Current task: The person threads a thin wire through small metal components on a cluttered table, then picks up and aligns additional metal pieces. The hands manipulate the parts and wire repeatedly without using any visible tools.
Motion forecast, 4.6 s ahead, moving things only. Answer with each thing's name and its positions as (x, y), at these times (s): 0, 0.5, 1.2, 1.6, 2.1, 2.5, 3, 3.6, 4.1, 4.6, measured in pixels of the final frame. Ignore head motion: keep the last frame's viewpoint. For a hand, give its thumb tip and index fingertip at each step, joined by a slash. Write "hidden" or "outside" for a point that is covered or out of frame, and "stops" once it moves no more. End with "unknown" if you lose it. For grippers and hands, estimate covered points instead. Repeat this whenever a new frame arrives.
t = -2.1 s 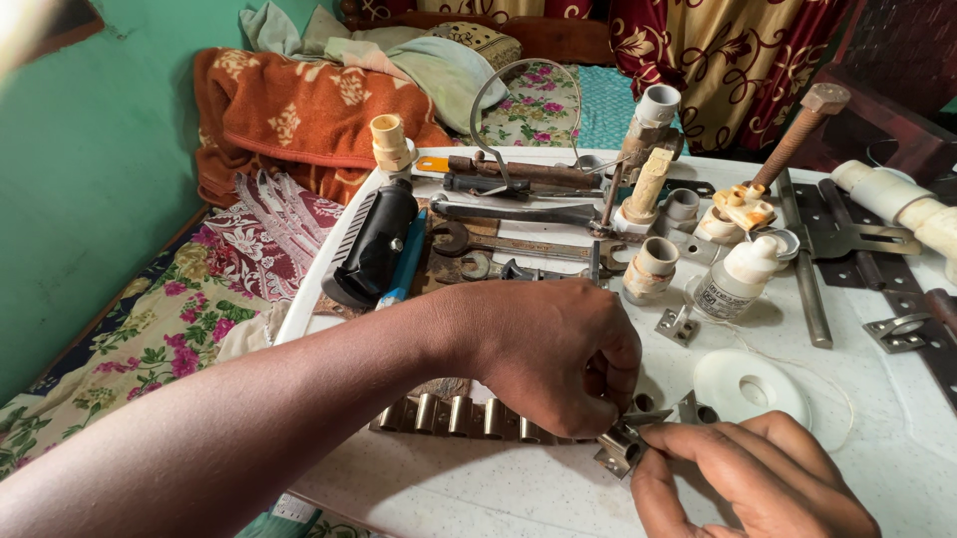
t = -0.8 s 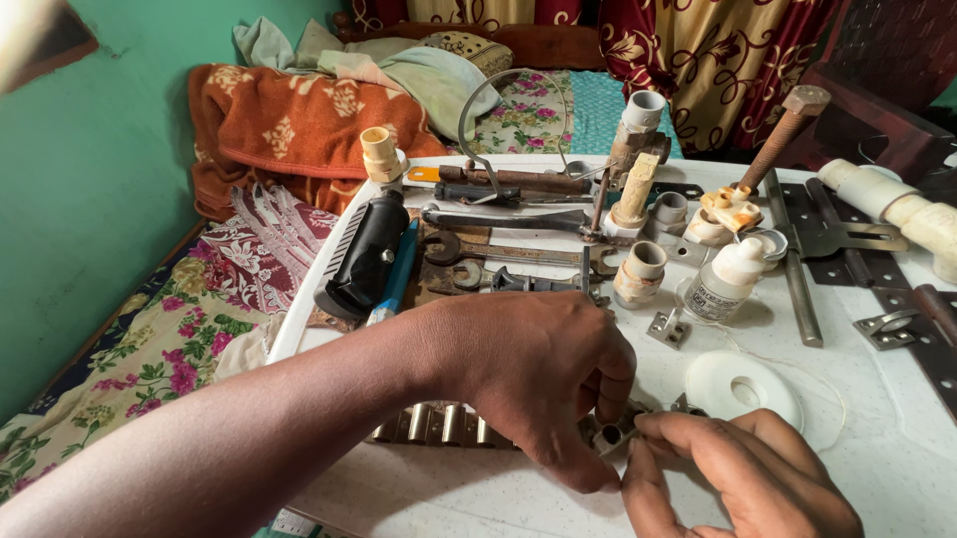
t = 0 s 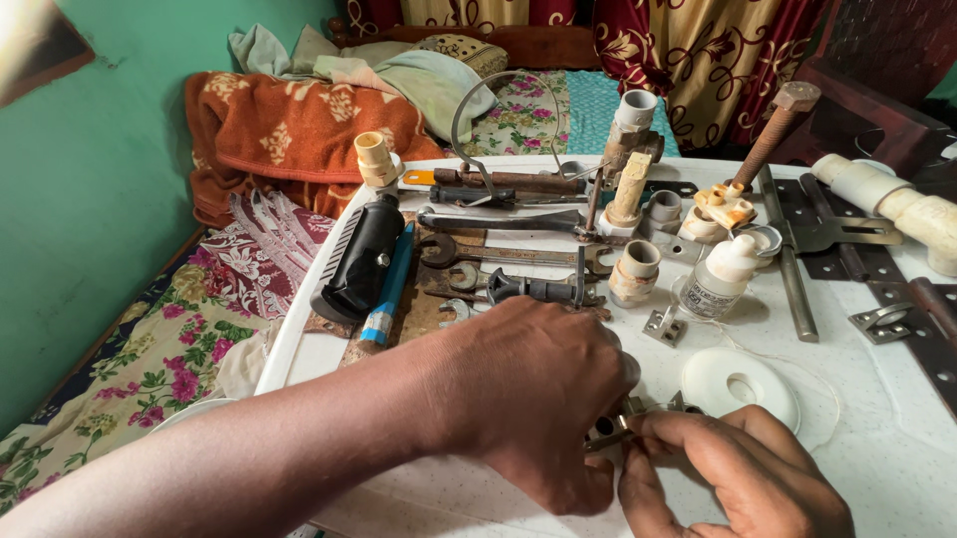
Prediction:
left hand: (587, 490)/(557, 424) (599, 413)/(644, 408) (618, 404)/(653, 400) (604, 412)/(627, 401) (602, 404)/(625, 403) (604, 414)/(629, 412) (598, 411)/(623, 403) (588, 418)/(622, 409) (599, 418)/(624, 404) (595, 423)/(625, 408)
right hand: (641, 459)/(650, 419) (639, 459)/(651, 420) (637, 459)/(653, 420) (639, 454)/(654, 421) (637, 470)/(651, 443) (628, 461)/(645, 440) (632, 463)/(655, 448) stops

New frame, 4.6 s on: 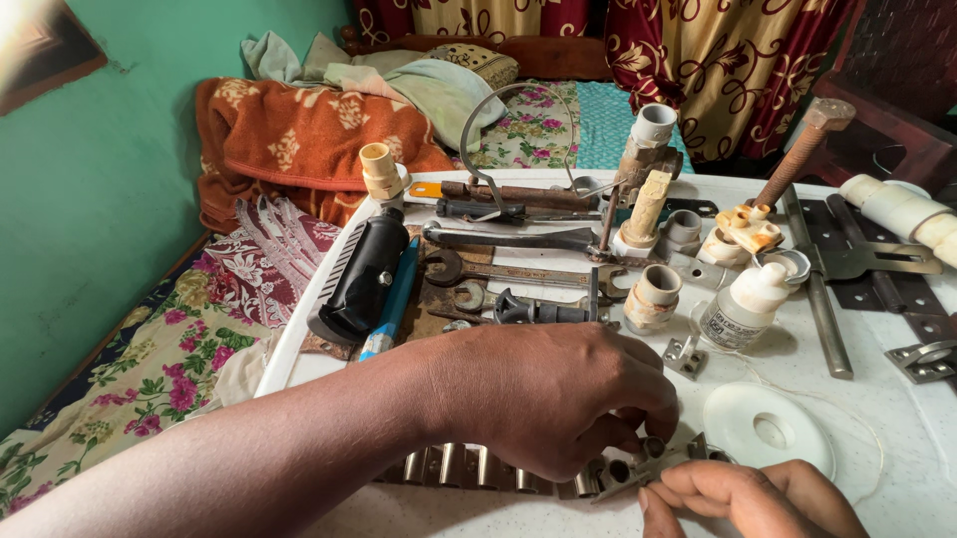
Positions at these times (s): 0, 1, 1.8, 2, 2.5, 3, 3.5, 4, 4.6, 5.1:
left hand: (613, 463)/(647, 448) (590, 427)/(634, 427) (606, 457)/(631, 451) (608, 446)/(629, 439) (610, 451)/(625, 440) (614, 456)/(615, 443) (620, 465)/(618, 455) (591, 460)/(605, 452) stops
right hand: (651, 502)/(677, 485) (650, 493)/(676, 463) (653, 483)/(675, 454) (652, 482)/(676, 456) (649, 492)/(677, 458) stops

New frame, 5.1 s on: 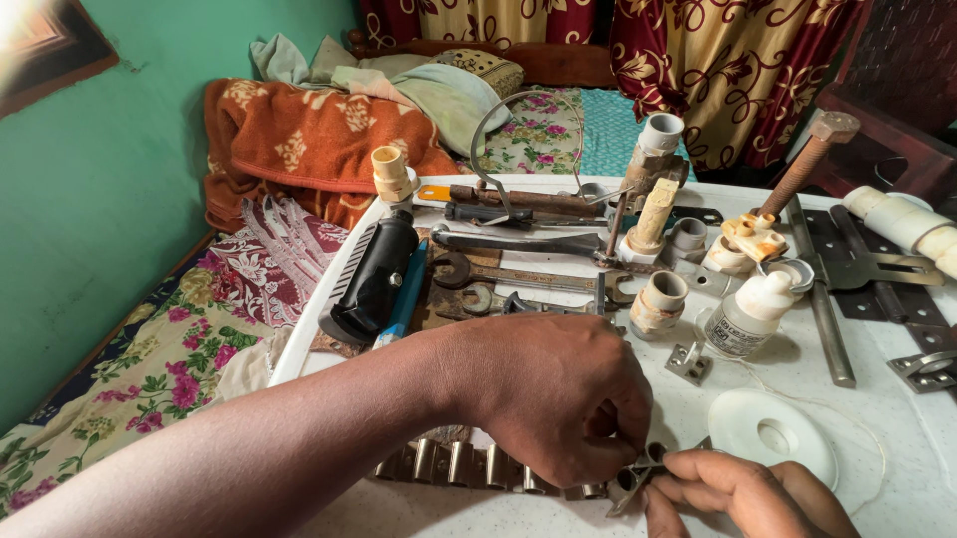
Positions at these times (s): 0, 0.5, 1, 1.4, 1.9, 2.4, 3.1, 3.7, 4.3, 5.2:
metal barrel bracket: (627, 484) (626, 489) (628, 493) (628, 493) (628, 493) (635, 515) (631, 509) (626, 495) (640, 506) (640, 506)
metal barrel bracket: (703, 444) (703, 444) (703, 444) (703, 444) (703, 444) (703, 444) (703, 444) (703, 444) (703, 444) (709, 471)
thin white wire: hidden (636, 462) (631, 459) (633, 446) (625, 462) (622, 463) hidden hidden (621, 443) (673, 455)
left hand: (606, 463)/(616, 463) (613, 463)/(618, 458) (614, 459)/(617, 451) (607, 465)/(608, 458) (600, 473)/(590, 455) (599, 479)/(591, 455) (597, 470)/(594, 442) (601, 468)/(603, 438) (598, 466)/(600, 439) (597, 464)/(590, 436)
right hand: (653, 499)/(682, 462) (651, 500)/(687, 463) (702, 486)/(695, 444) (673, 492)/(672, 446) (693, 494)/(686, 452) outside/(659, 523) (694, 506)/(647, 502) (688, 495)/(644, 479) (697, 510)/(676, 460) (707, 498)/(703, 426)

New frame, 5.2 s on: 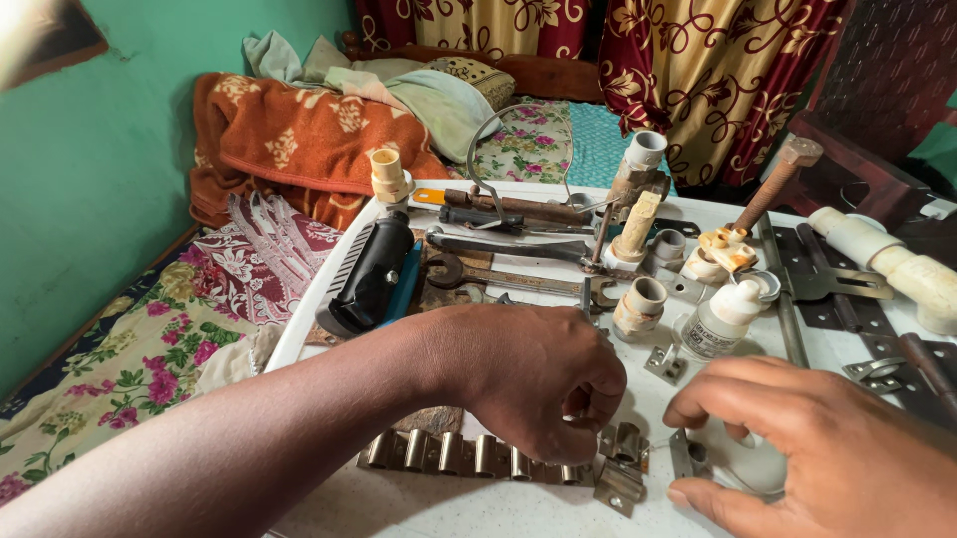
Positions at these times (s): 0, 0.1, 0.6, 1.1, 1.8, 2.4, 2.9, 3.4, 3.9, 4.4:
metal barrel bracket: (625, 444) (625, 444) (625, 444) (625, 444) (625, 444) (633, 458) (652, 456) stops
metal barrel bracket: (686, 454) (688, 456) (712, 465) stops
thin white wire: (652, 447) (655, 447) (651, 449) (653, 449) (629, 446) (609, 444) stops
right hand: (680, 490)/(678, 425) (679, 491)/(680, 431) (736, 494)/(690, 411) (711, 504)/(679, 411) (665, 484)/(658, 444) (660, 468)/(650, 453) (663, 451)/(651, 444) (701, 491)/(698, 455) (676, 488)/(660, 435) (672, 484)/(662, 457)

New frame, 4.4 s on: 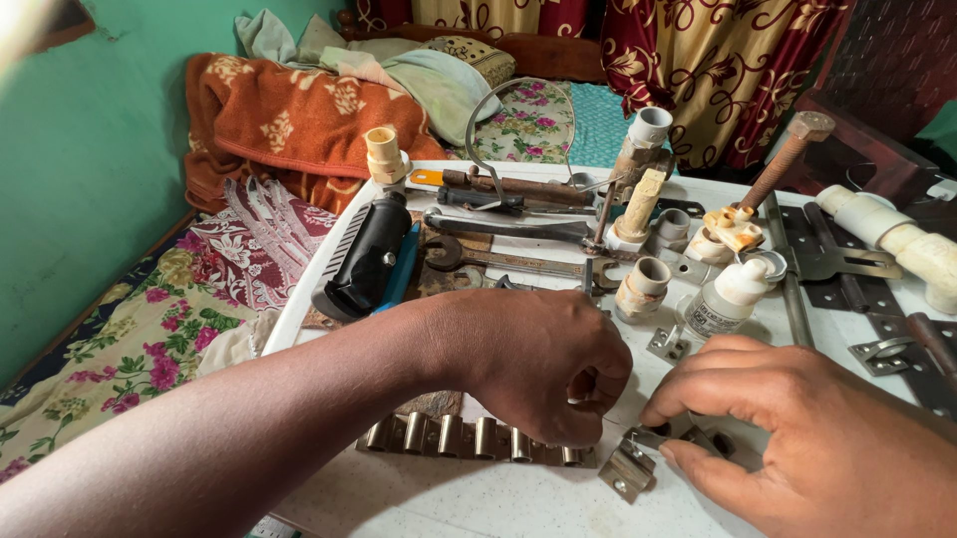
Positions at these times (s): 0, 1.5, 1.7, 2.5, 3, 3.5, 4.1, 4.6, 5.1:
metal barrel bracket: (627, 471) (643, 448) (642, 445) (635, 455) stops
metal barrel bracket: (650, 436) (664, 443) (666, 443) (674, 442) (681, 455) (681, 453) stops
thin white wire: (613, 424) (655, 427) (656, 430) (664, 434) (669, 436) (670, 436) (668, 438) (667, 440) (659, 434)
left hand: (584, 436)/(580, 413) (658, 490)/(582, 468) (656, 476)/(592, 471) (657, 432)/(603, 426) (648, 403)/(678, 413) (651, 432)/(662, 438) (643, 439)/(665, 444) (649, 448)/(651, 435) (642, 436)/(637, 424)
right hand: (674, 463)/(664, 437) (689, 470)/(675, 438) (692, 472)/(674, 439) (701, 473)/(679, 410) (702, 479)/(692, 442) (702, 479)/(693, 443) (702, 484)/(700, 451) (701, 482)/(703, 464) (701, 480)/(702, 463)

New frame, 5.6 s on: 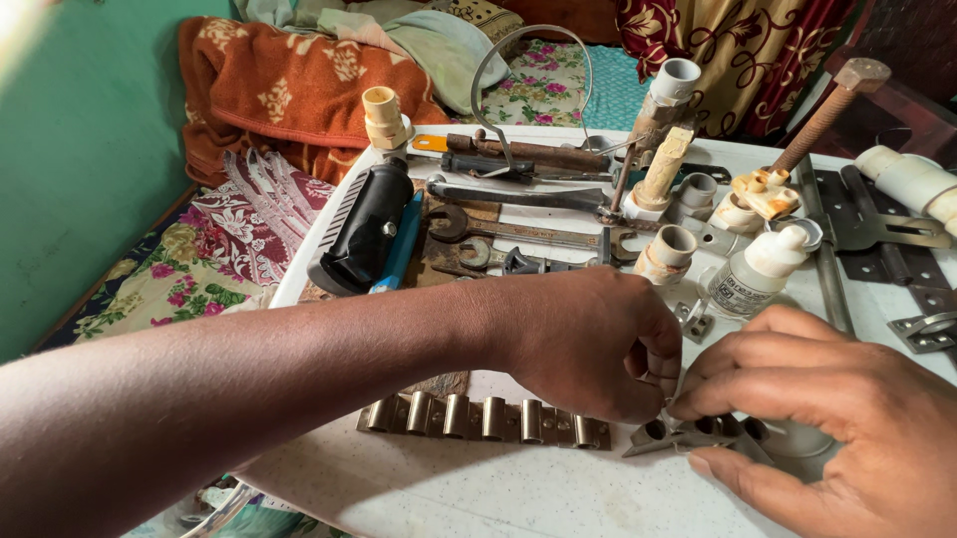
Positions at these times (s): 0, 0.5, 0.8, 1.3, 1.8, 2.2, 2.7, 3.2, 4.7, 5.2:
metal barrel bracket: (701, 432) (704, 434) (713, 431) (719, 430) (714, 431) hidden hidden hidden (714, 451) (714, 453)
metal barrel bracket: (746, 432) (746, 432) (746, 432) (746, 432) (746, 432) (746, 432) (746, 432) (746, 432) (753, 452) (749, 452)
thin white wire: (673, 400) (669, 408) (666, 409) (677, 405) (675, 408) (674, 410) (673, 412) (674, 410) (661, 420) (641, 419)
left hand: (647, 410)/(657, 396) (648, 415)/(653, 396) (649, 414)/(653, 401) (652, 417)/(671, 403) (641, 422)/(681, 401) (641, 428)/(672, 408) (648, 423)/(666, 407) (643, 424)/(663, 411) (649, 427)/(655, 419) (610, 417)/(611, 405)
right hand: (711, 470)/(692, 425) (712, 462)/(698, 445) (707, 460)/(701, 447) (702, 458)/(704, 443) (697, 460)/(690, 448) (697, 462)/(698, 447) (698, 467)/(698, 445) (703, 466)/(694, 443) (740, 504)/(708, 446) (735, 497)/(708, 447)

